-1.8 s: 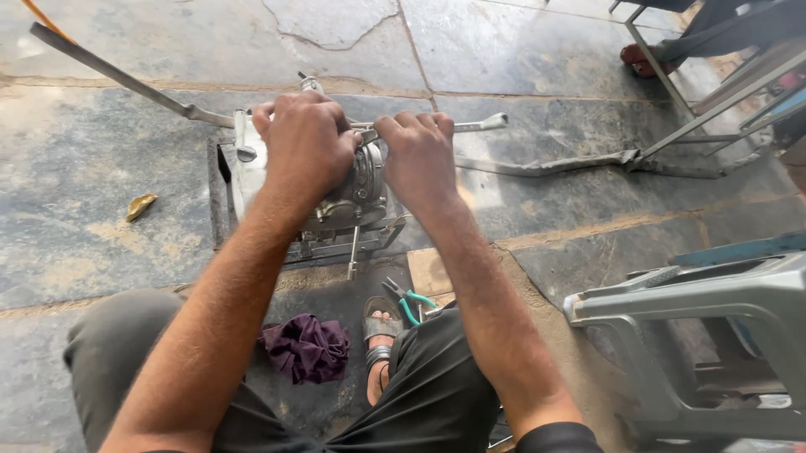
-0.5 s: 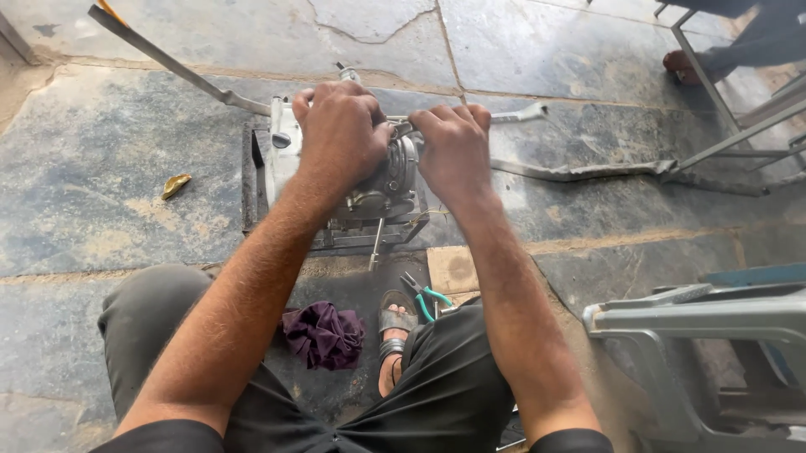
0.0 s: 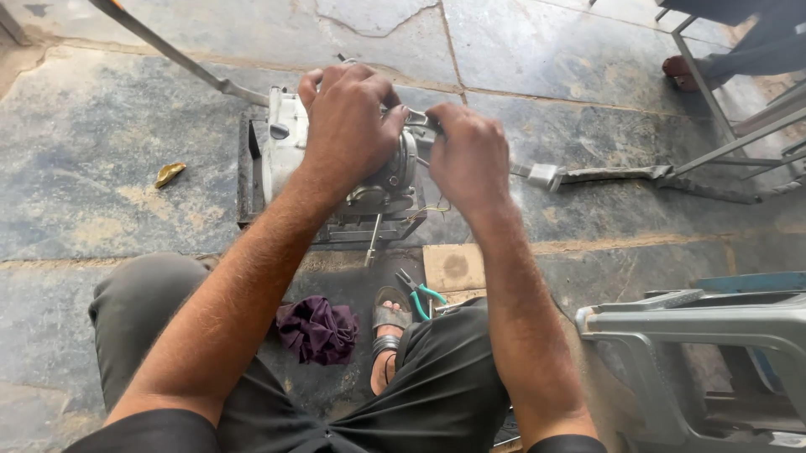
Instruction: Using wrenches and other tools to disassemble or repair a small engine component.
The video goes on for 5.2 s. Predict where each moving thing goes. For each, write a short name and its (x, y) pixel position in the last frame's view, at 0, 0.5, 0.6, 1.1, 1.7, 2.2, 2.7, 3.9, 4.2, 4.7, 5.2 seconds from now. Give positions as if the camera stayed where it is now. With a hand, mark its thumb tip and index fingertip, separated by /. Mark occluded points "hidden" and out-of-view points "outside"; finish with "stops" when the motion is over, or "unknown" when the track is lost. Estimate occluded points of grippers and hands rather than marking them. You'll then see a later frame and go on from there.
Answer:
large silver ring wrench: (485, 151) (413, 202) (443, 193) (452, 182) (485, 111) (493, 138) (454, 184) (473, 157) (463, 176) (466, 165) (494, 120)
right hand: (432, 131)/(426, 121) (402, 174)/(411, 151) (415, 162)/(415, 140) (421, 149)/(416, 138) (437, 120)/(420, 114) (439, 129)/(422, 118) (422, 158)/(413, 135) (422, 141)/(419, 134) (426, 151)/(420, 127) (425, 145)/(415, 132) (434, 121)/(417, 117)

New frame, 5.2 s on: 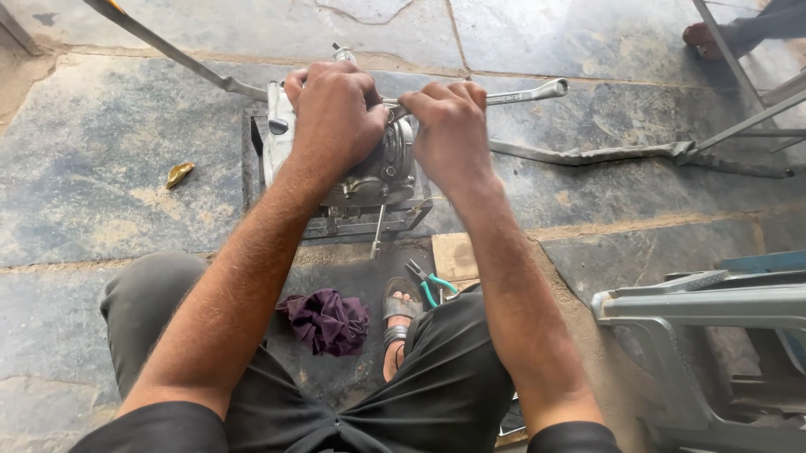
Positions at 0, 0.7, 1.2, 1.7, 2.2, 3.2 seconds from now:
large silver ring wrench: (484, 99) (481, 125) (462, 154) (455, 143) (449, 156) (419, 191)
left hand: (381, 107)/(373, 109) (383, 109)/(375, 109) (384, 111)/(378, 113) (334, 39)/(336, 50) (366, 76)/(361, 94) (388, 145)/(379, 90)
right hand: (421, 105)/(403, 101) (426, 117)/(405, 103) (418, 140)/(407, 115) (430, 137)/(440, 134) (426, 144)/(437, 159) (404, 171)/(396, 176)

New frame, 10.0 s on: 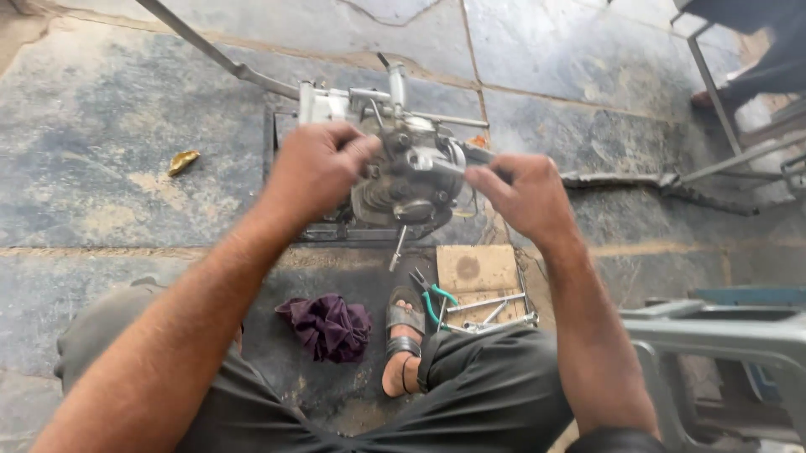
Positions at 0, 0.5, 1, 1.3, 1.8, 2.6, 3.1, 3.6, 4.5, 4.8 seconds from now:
slim silver double-ring wrench: (485, 179) (431, 211) (427, 235) (373, 238) (424, 236) (386, 241) (460, 234) (414, 240) (379, 239) (431, 230)
left hand: (367, 138)/(365, 152) (379, 149)/(382, 147) (390, 163)/(400, 152) (390, 162)/(402, 149) (378, 143)/(379, 146) (411, 153)/(400, 156) (405, 156)/(394, 162) (404, 151)/(403, 147) (410, 155)/(404, 152) (403, 149)/(399, 148)
right hand: (471, 171)/(484, 186) (441, 221)/(431, 217) (431, 238)/(417, 229) (378, 235)/(357, 223) (425, 236)/(405, 231) (388, 238)/(374, 241) (455, 224)/(431, 227) (414, 235)/(393, 232) (378, 241)/(364, 223) (433, 241)/(410, 212)

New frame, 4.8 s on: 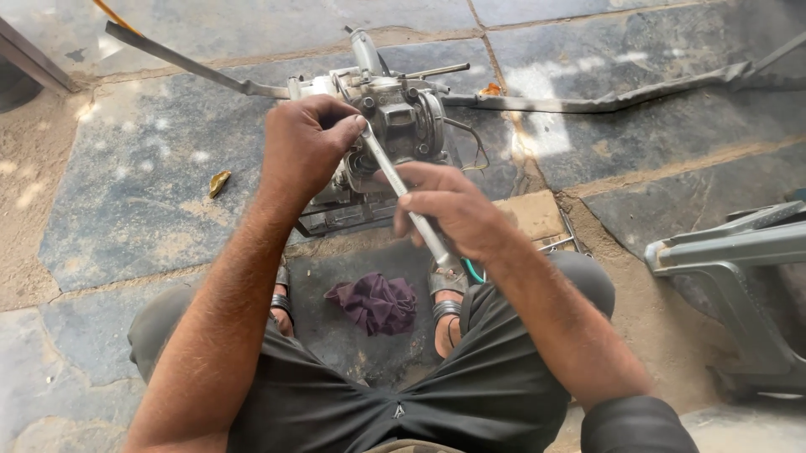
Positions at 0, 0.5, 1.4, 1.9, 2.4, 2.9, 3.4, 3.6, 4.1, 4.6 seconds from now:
slim silver double-ring wrench: (403, 193) (372, 211) (403, 204) (403, 198) (422, 197) (402, 198) (421, 193) (427, 186) (404, 207) (375, 214)
right hand: (404, 202)/(381, 179) (373, 204)/(361, 211) (400, 195)/(386, 203) (407, 204)/(384, 192) (420, 193)/(403, 197) (401, 196)/(381, 198) (418, 184)/(399, 188) (421, 178)/(405, 184) (393, 194)/(380, 207) (345, 201)/(336, 217)

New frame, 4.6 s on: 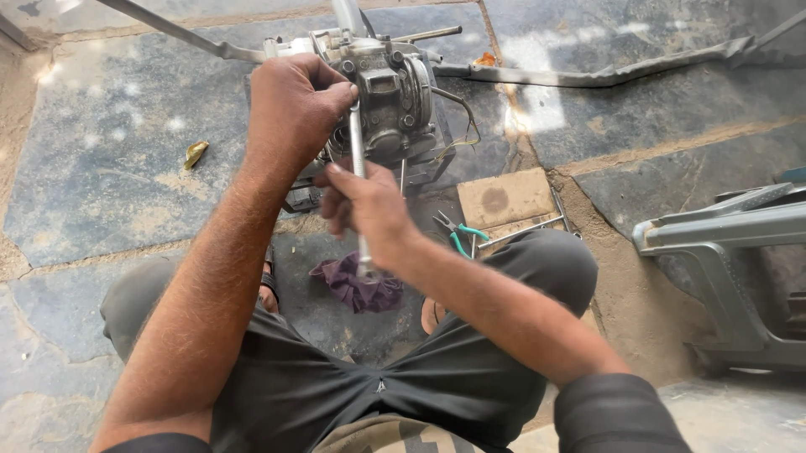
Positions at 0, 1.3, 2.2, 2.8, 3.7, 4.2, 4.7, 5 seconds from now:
slim silver double-ring wrench: (360, 182) (459, 185) (501, 161) (494, 167) (469, 170) (383, 187) (326, 186) (301, 189)
left hand: (348, 86)/(340, 88) (316, 186)/(311, 183) (326, 112)/(316, 120) (325, 110)/(312, 121) (328, 108)/(314, 119) (328, 90)/(328, 88) (335, 93)/(331, 90) (343, 99)/(331, 98)
right hand: (327, 167)/(319, 185) (447, 197)/(442, 182) (489, 169)/(487, 151) (481, 174)/(479, 157) (458, 179)/(456, 163) (384, 199)/(374, 211) (321, 186)/(301, 196) (299, 177)/(276, 192)

